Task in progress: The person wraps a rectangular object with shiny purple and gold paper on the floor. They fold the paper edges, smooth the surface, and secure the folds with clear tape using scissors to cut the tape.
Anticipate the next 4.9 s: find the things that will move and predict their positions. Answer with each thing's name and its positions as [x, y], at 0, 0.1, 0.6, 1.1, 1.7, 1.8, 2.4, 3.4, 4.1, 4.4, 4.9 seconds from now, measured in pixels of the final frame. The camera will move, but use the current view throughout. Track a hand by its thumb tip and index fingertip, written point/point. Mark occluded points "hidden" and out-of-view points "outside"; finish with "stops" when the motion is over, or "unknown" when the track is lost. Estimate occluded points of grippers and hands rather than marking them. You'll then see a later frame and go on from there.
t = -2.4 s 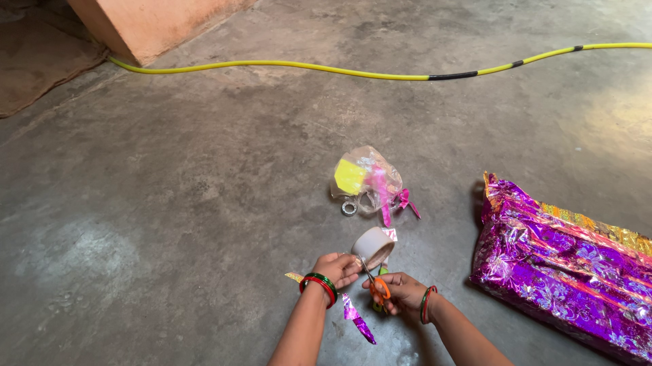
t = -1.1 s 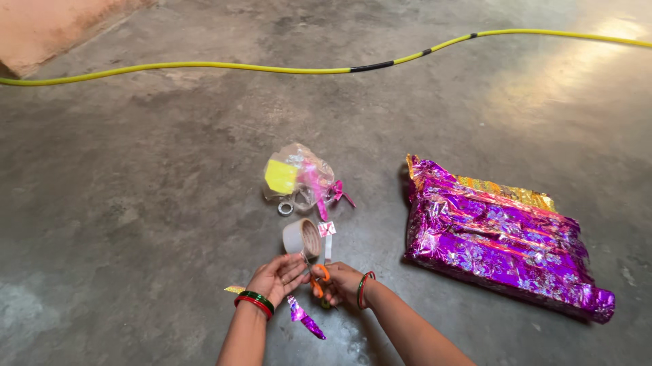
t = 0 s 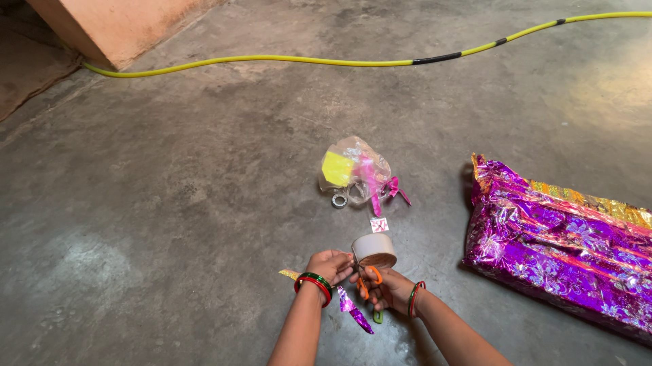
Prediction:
roll of clear tape: [374, 251] [373, 251] [373, 252] [376, 252] [382, 241] [477, 291] stops
orange-handled scissors: [365, 278] [364, 279] [365, 281] [363, 281] [364, 273] [366, 271] [379, 289] stops
cut piece of clear tape: hidden hidden hidden hidden hidden hidden [366, 234] [412, 212] [409, 218] [417, 214] [421, 219]
left hand: [349, 255]/[349, 256] [348, 256]/[350, 257] [347, 257]/[348, 260] [344, 259]/[346, 260] [353, 259]/[356, 262] [354, 255]/[355, 258] [364, 231]/[361, 232] [391, 217]/[393, 215] [402, 217]/[401, 216] [402, 218]/[402, 216] [417, 224]/[416, 212]
right hand: [367, 266]/[354, 283] [367, 268]/[355, 284] [366, 270]/[357, 286] [363, 272]/[356, 287] [366, 259]/[358, 280] [368, 258]/[360, 277] [378, 263]/[376, 260] [430, 217]/[434, 200] [441, 217]/[427, 210] [434, 218]/[430, 210] [438, 210]/[439, 195]

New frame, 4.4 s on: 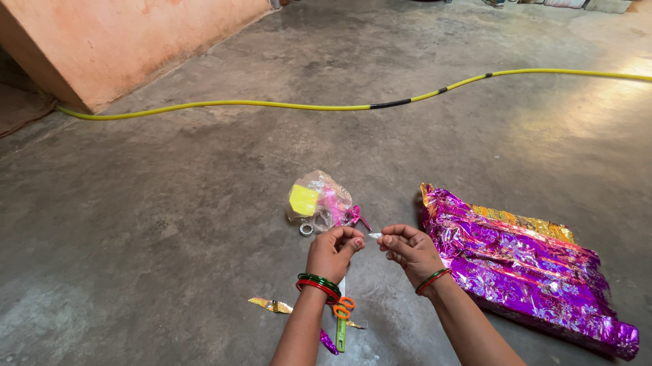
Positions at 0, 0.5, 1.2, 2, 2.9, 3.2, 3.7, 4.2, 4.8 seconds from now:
left hand: [360, 240]/[360, 238] [372, 244]/[372, 234] [360, 238]/[362, 233] [355, 232]/[358, 226] [370, 235]/[367, 234] [366, 234]/[360, 232] [368, 233]/[362, 233] [365, 233]/[358, 237] [355, 228]/[351, 232]
right hand: [388, 238]/[385, 232] [391, 231]/[392, 218] [394, 233]/[387, 235] [387, 232]/[385, 226] [378, 235]/[371, 236] [373, 240]/[369, 234] [373, 241]/[368, 233] [371, 240]/[367, 233] [381, 231]/[380, 234]

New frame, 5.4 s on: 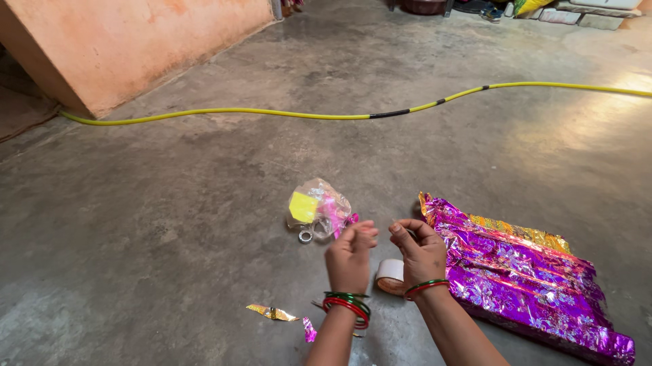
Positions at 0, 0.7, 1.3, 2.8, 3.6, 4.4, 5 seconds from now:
cut piece of clear tape: [390, 226] [384, 232] [392, 229] [523, 353] [606, 317] [574, 320] [576, 317]
left hand: [367, 230]/[370, 226] [382, 228]/[380, 223] [357, 228]/[364, 230] [517, 361]/[515, 351] outside/[546, 316] outside/[563, 315] [552, 348]/[567, 324]
right hand: [396, 227]/[398, 224] [389, 233]/[393, 232] [403, 228]/[428, 219] [531, 351]/[530, 340] [618, 316]/[625, 305] [583, 324]/[581, 302] [572, 321]/[599, 283]

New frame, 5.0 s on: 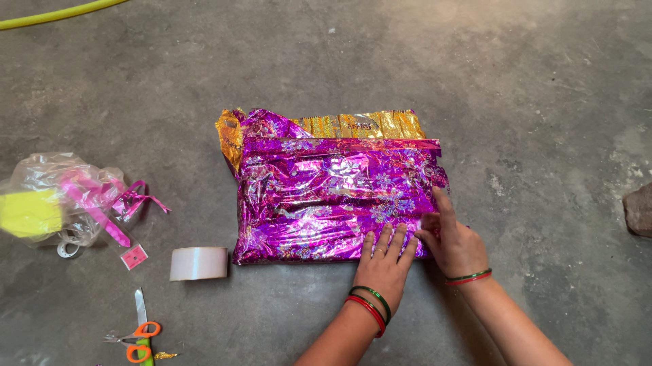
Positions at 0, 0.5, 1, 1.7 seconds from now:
cut piece of clear tape: [419, 231] hidden hidden [337, 260]
left hand: [399, 269]/[413, 237] [394, 271]/[411, 237] [407, 294]/[416, 243] [329, 259]/[331, 260]
right hand: [417, 233]/[439, 186] [421, 216]/[476, 175] [424, 215]/[472, 180] [344, 265]/[342, 249]

